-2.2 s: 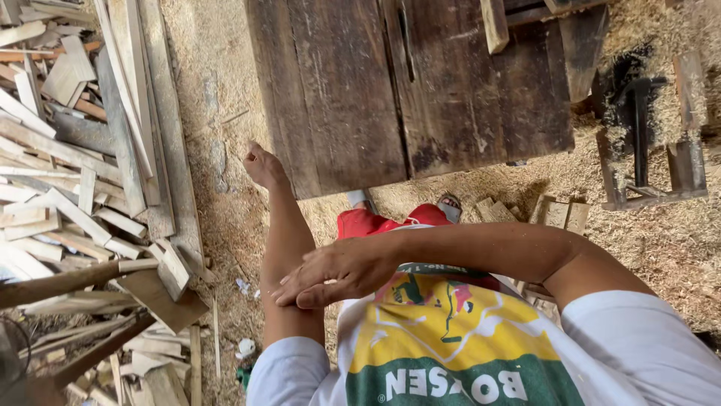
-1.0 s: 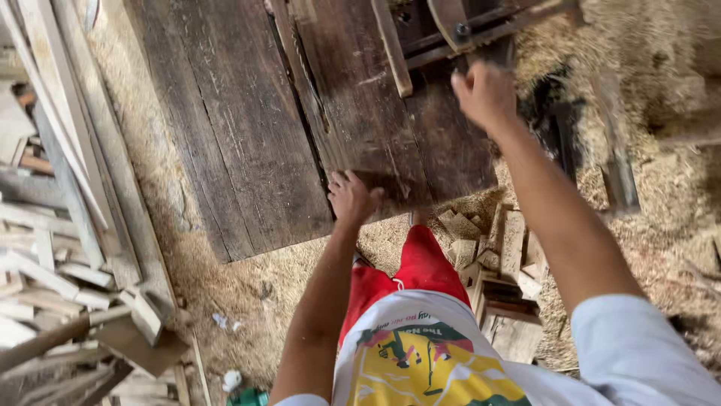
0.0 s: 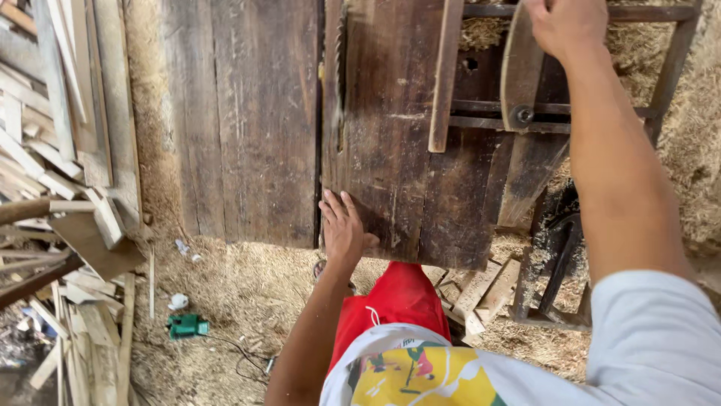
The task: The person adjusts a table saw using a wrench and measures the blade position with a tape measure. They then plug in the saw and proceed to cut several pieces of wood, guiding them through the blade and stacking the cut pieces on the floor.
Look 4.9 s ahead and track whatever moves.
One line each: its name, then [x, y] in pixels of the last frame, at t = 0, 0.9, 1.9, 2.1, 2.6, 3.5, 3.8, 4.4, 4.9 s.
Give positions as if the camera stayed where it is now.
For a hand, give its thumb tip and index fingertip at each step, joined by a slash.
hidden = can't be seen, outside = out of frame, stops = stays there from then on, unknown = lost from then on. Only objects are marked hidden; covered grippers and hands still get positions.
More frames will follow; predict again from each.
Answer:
silver adjustable wrench: hidden hidden [208, 256] [281, 248] [514, 162] [530, 43] [511, 43] [514, 42] [502, 28]
left hand: [376, 236]/[343, 194] [222, 201]/[234, 196] [238, 257]/[245, 261] [298, 277]/[300, 277] [415, 219]/[412, 209] [456, 142]/[431, 135] stops
right hand: outside/[548, 10] [417, 243]/[440, 214] [411, 247]/[433, 216] [342, 243]/[345, 228] [517, 145]/[494, 144] [566, 13]/[535, 2] [534, 12]/[500, 18] [525, 16]/[491, 33] [518, 7]/[485, 11]

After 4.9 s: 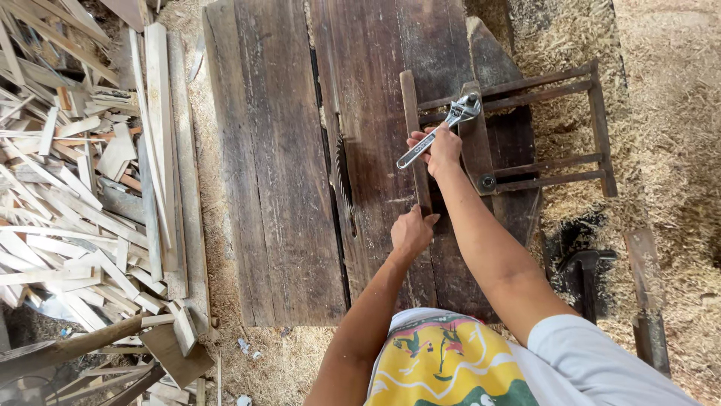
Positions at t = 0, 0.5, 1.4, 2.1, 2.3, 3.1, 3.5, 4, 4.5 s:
silver adjustable wrench: [440, 130] [454, 139] [484, 130] [525, 104] [494, 103] [552, 77] [591, 156] [521, 182] [446, 253]
wooden saw fence with rails: [505, 135] [505, 135] [505, 135] [504, 139] [504, 139] [510, 136] [509, 133] [452, 116] [452, 116]
left hand: [437, 212]/[418, 211] [437, 212]/[418, 215] [438, 213]/[419, 213] [430, 208]/[415, 211] [442, 213]/[426, 217] [434, 209]/[419, 211] [416, 208]/[405, 212] [375, 240]/[367, 241] [331, 361]/[333, 358]
right hand: [446, 115]/[425, 122] [468, 99]/[444, 122] [472, 108]/[465, 128] [507, 110]/[526, 112] [454, 95]/[487, 99] [552, 91]/[547, 89] [573, 146]/[574, 149] [509, 192]/[517, 192] [435, 242]/[446, 232]

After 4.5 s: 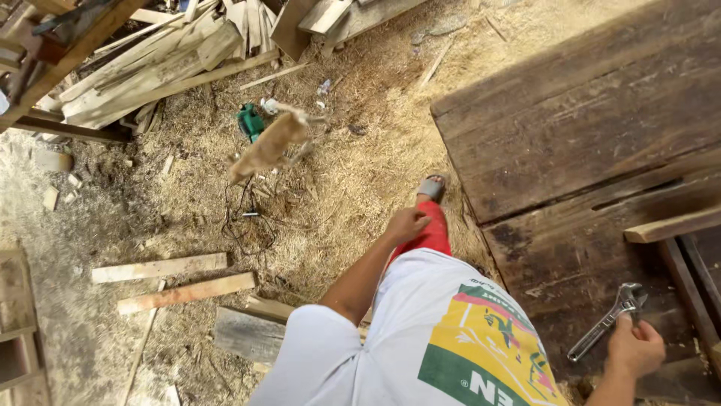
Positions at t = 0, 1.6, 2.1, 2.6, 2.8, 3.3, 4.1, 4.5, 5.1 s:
yellow tape measure: hidden outside outside [250, 56] [271, 91] [345, 174] [491, 199] [576, 182] [611, 198]
wooden saw fence with rails: [685, 259] [685, 259] [685, 259] [685, 259] [685, 259] [685, 259] [685, 259] [685, 259] [614, 291]
left hand: [433, 218]/[427, 215] [193, 115]/[180, 117] [212, 134]/[217, 145] [224, 62]/[219, 51] [279, 105]/[289, 92] [335, 168]/[333, 173] [486, 187]/[478, 186] [562, 173]/[551, 165] [599, 190]/[594, 181]
right hand: [626, 310]/[640, 318] outside outside [263, 58]/[266, 58] [290, 95]/[290, 98] [384, 187]/[379, 186] [496, 254]/[505, 261] [625, 226]/[669, 252] [627, 243]/[649, 258]

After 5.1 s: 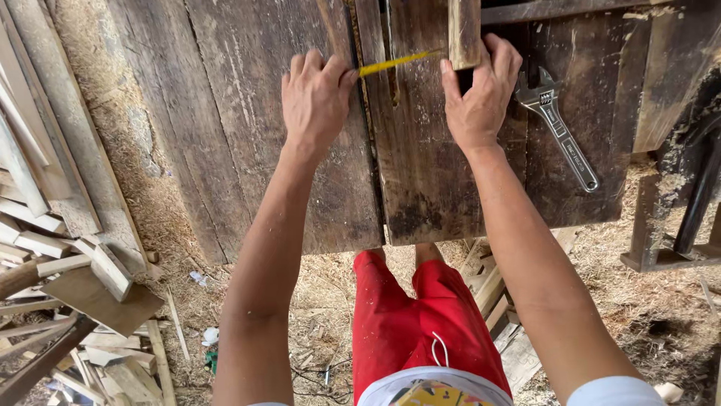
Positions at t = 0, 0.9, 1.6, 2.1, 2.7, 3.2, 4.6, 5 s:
yellow tape measure: [372, 69] [395, 59] [401, 58] [403, 59] [402, 62] [403, 59] stops
wooden saw fence with rails: [496, 20] hidden [498, 49] [493, 55] [493, 51] [497, 39] outside outside
left hand: [358, 72]/[344, 72] [378, 61]/[367, 59] [376, 61]/[358, 62] [377, 60]/[362, 57] [379, 66]/[363, 67] [376, 66]/[361, 66] [376, 68]/[359, 70] [373, 74]/[360, 73]
right hand: [442, 57]/[473, 32] [450, 59]/[450, 48] [475, 76]/[527, 34] [479, 72]/[512, 43] [478, 71]/[501, 48] [475, 72]/[500, 47] [606, 40]/[617, 26] unknown

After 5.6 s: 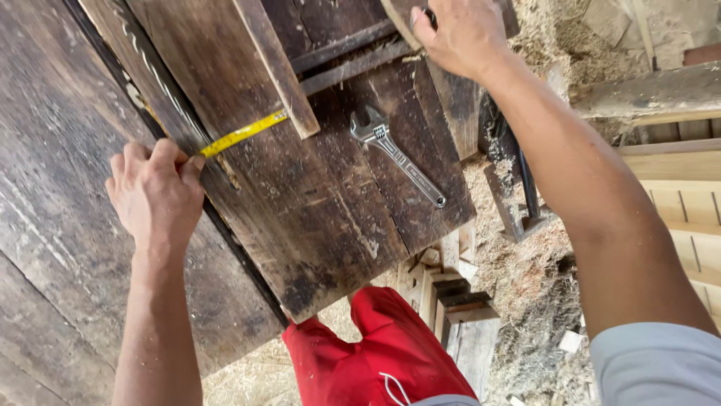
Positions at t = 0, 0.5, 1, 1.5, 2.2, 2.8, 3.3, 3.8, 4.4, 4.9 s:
silver adjustable wrench: [395, 155] [389, 155] [457, 59] [454, 30] [392, 71] outside [446, 5] [446, 32] [443, 64] [455, 64]

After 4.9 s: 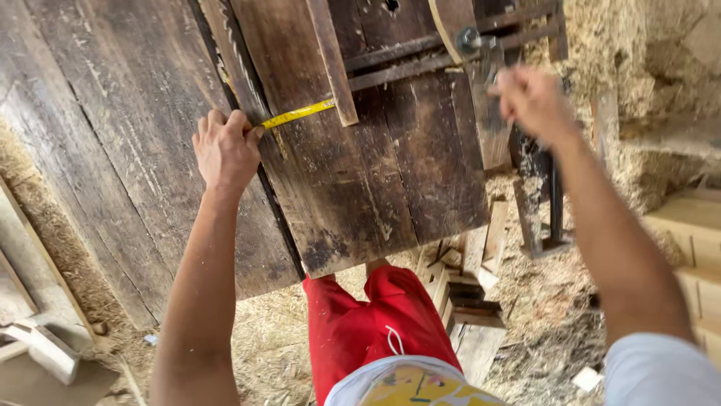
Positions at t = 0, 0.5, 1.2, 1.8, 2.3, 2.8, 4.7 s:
silver adjustable wrench: [501, 81] [498, 62] [493, 32] [428, 168] stops
left hand: [259, 131]/[246, 130] [260, 131]/[245, 135] [261, 130]/[247, 131] [257, 125]/[250, 103] [258, 123]/[263, 104] [268, 122]/[256, 115] [267, 127]/[254, 131]

